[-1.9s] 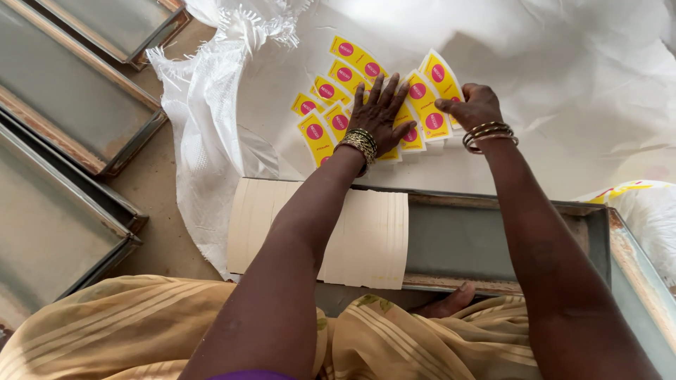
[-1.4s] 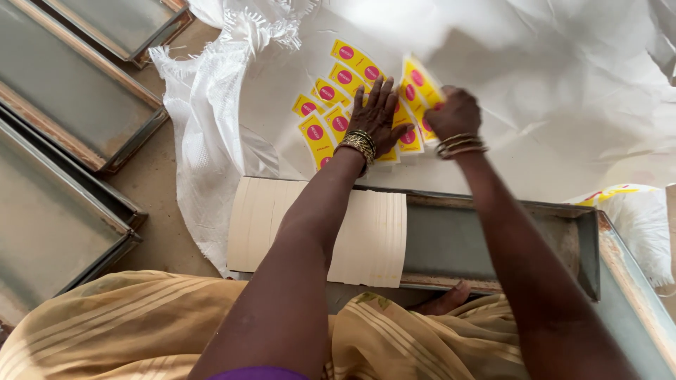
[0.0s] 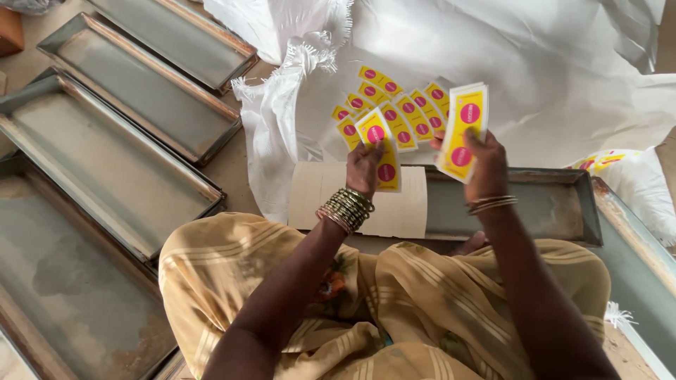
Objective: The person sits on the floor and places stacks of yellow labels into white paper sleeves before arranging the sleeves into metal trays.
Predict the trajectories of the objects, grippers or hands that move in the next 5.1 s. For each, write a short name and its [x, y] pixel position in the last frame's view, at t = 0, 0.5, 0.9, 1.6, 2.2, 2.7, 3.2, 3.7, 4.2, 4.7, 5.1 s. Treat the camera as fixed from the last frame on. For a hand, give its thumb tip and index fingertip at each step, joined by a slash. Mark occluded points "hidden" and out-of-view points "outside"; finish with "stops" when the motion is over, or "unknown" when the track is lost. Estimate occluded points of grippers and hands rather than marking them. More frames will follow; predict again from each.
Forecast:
stack of yellow labels: [464, 133] [396, 152] [369, 174] [378, 182] [391, 176] [448, 163] [440, 196] [443, 198] [424, 195] stops
left hand: [381, 143]/[387, 145] [389, 143]/[391, 137] [343, 186]/[347, 171] [355, 186]/[356, 177] [382, 176]/[383, 168] [390, 168]/[383, 135] [396, 183]/[398, 167] [418, 175]/[432, 149] [420, 174]/[418, 155] stops
right hand: [462, 129]/[455, 123] [406, 168]/[410, 165] [390, 180]/[386, 170] [396, 183]/[397, 168] [392, 181]/[396, 171] [457, 158]/[457, 158] [441, 184]/[443, 184] [440, 185]/[448, 187] [420, 200]/[423, 186] [422, 197]/[429, 186] [417, 202]/[422, 193]

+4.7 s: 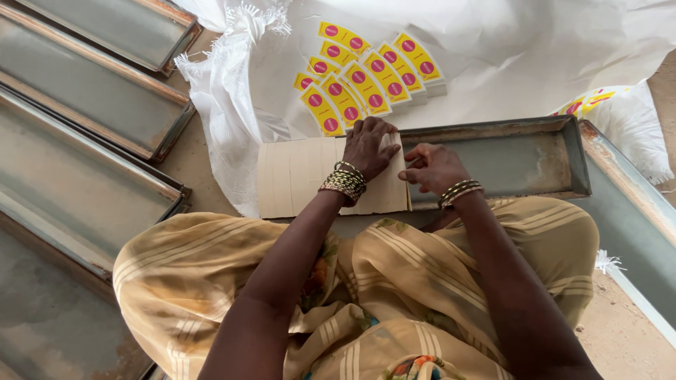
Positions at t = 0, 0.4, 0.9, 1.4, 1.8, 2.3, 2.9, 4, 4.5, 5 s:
left hand: [395, 151]/[391, 131] [398, 151]/[394, 130] [399, 154]/[392, 124] [402, 155]/[395, 128] [397, 157]/[394, 128] [393, 169]/[399, 147] [366, 176]/[366, 156] [332, 142]/[323, 132] [331, 141]/[324, 134] [362, 79]/[360, 88]
right hand: [401, 176]/[408, 161] [396, 181]/[401, 169] [399, 179]/[403, 164] [398, 180]/[402, 175] [398, 174]/[399, 168] [395, 171]/[401, 168] [408, 149]/[415, 142] [363, 105]/[370, 95] [369, 92]/[378, 82] [373, 85]/[372, 85]

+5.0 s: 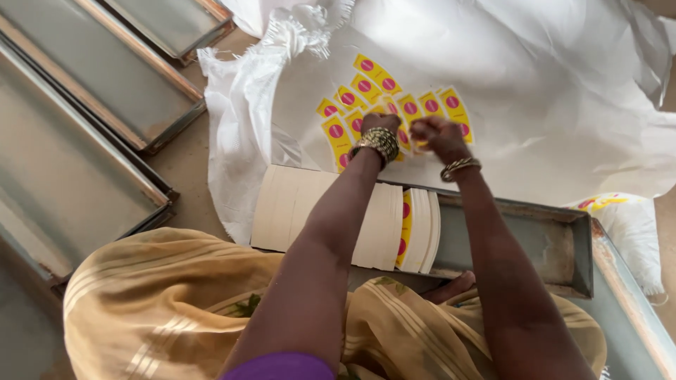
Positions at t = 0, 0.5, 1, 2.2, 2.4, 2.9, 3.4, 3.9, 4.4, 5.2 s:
stack of yellow labels: [414, 119] [434, 117] [437, 117] [427, 203] [487, 214] [390, 215] [385, 205] [376, 209] [380, 208] [372, 199]
left hand: [403, 116]/[398, 123] [407, 114]/[391, 119] [416, 114]/[389, 119] [380, 195]/[385, 190] [351, 174]/[355, 178] [383, 204]/[395, 203] [390, 209]/[389, 190] [353, 204]/[347, 191] [364, 211]/[362, 195] [365, 198]/[357, 188]
right hand: [415, 127]/[413, 125] [430, 135]/[428, 124] [430, 140]/[430, 124] [439, 197]/[434, 192] [511, 206]/[484, 199] [399, 215]/[404, 192] [385, 217]/[388, 208] [400, 213]/[404, 202] [389, 224]/[395, 207] [390, 211]/[397, 196]

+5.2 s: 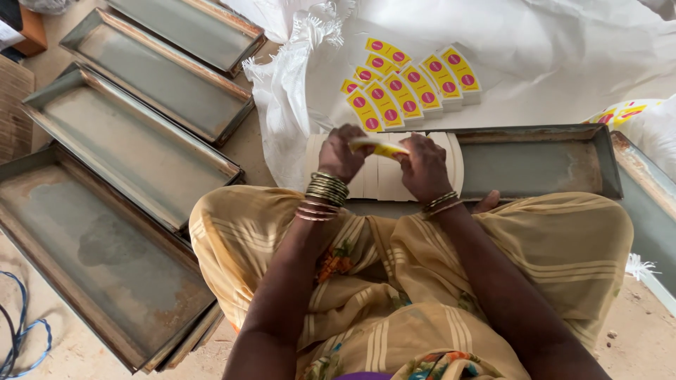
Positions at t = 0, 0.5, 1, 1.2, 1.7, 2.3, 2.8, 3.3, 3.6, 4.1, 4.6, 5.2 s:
stack of yellow labels: [380, 148] [387, 144] [385, 152] [383, 154] [383, 152] [471, 112] [486, 129] [458, 152] [443, 165] [440, 166] stops
left hand: [373, 147]/[365, 140] [379, 145]/[367, 134] [362, 155]/[361, 151] [361, 159]/[359, 146] [364, 156]/[360, 150] [399, 154]/[395, 128] [460, 181]/[456, 179] [434, 182]/[443, 171] [432, 179]/[442, 164] [424, 170]/[420, 139] [427, 181]/[417, 139] [434, 147]/[433, 128]
right hand: [398, 155]/[402, 141] [407, 153]/[407, 141] [403, 160]/[403, 151] [402, 159]/[402, 147] [402, 153]/[409, 145] [493, 128]/[493, 132] [492, 142]/[498, 139] [462, 168]/[467, 163] [444, 159]/[454, 166] [436, 164]/[446, 161] [428, 170]/[448, 163] [432, 183]/[438, 174]

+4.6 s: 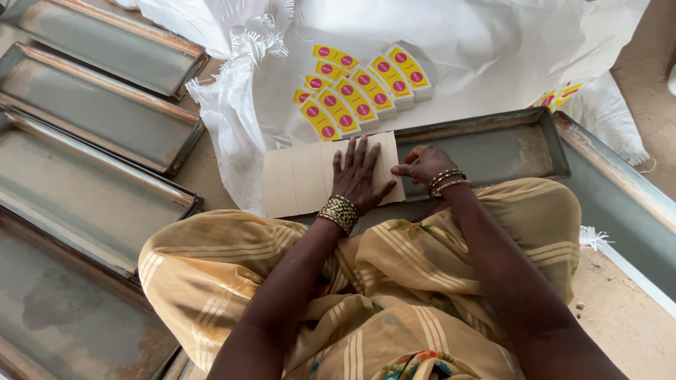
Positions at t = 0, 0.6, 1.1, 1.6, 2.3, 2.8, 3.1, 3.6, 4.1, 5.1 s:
left hand: [392, 182]/[376, 142] [395, 147]/[391, 128] [384, 167]/[381, 137] [369, 168]/[360, 140] [361, 159]/[357, 146] [359, 159]/[356, 146] [359, 160]/[355, 149] [358, 158]/[355, 148] [363, 132]/[361, 131] [374, 120]/[370, 92]
right hand: [391, 172]/[411, 161] [397, 184]/[402, 173] [399, 184]/[408, 168] [397, 159]/[407, 149] [401, 98]/[421, 71] [402, 83]/[417, 73] [398, 79]/[408, 74] [392, 86]/[401, 83] [396, 84]/[405, 80] [408, 75]/[412, 79]

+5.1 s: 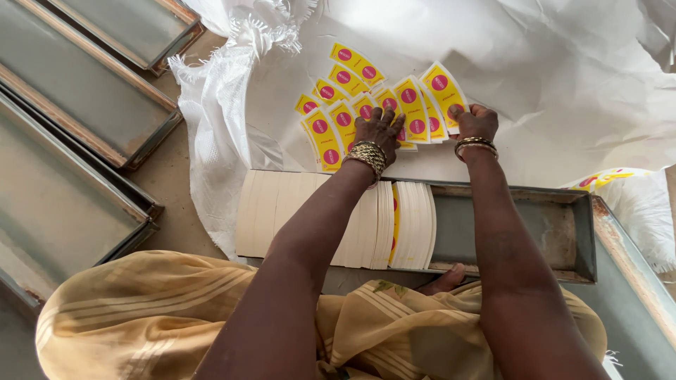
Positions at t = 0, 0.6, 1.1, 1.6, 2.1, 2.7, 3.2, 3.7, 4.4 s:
stack of yellow labels: [446, 96] [480, 88] [356, 209] [445, 201] [366, 223] [375, 229] [363, 219] [369, 222] [361, 223]
left hand: [399, 145]/[403, 112] [408, 115]/[404, 98] [343, 229]/[345, 220] [323, 209]/[324, 208] [353, 230]/[364, 224] [371, 245]/[357, 220] [333, 226]/[326, 219] [344, 222]/[340, 208] [341, 228]/[337, 218]
right hand: [451, 105]/[454, 110] [509, 92]/[502, 93] [352, 240]/[362, 220] [471, 225]/[451, 209] [369, 256]/[378, 234] [371, 242]/[373, 228] [383, 231]/[391, 219] [377, 243]/[383, 228] [378, 235]/[381, 214]

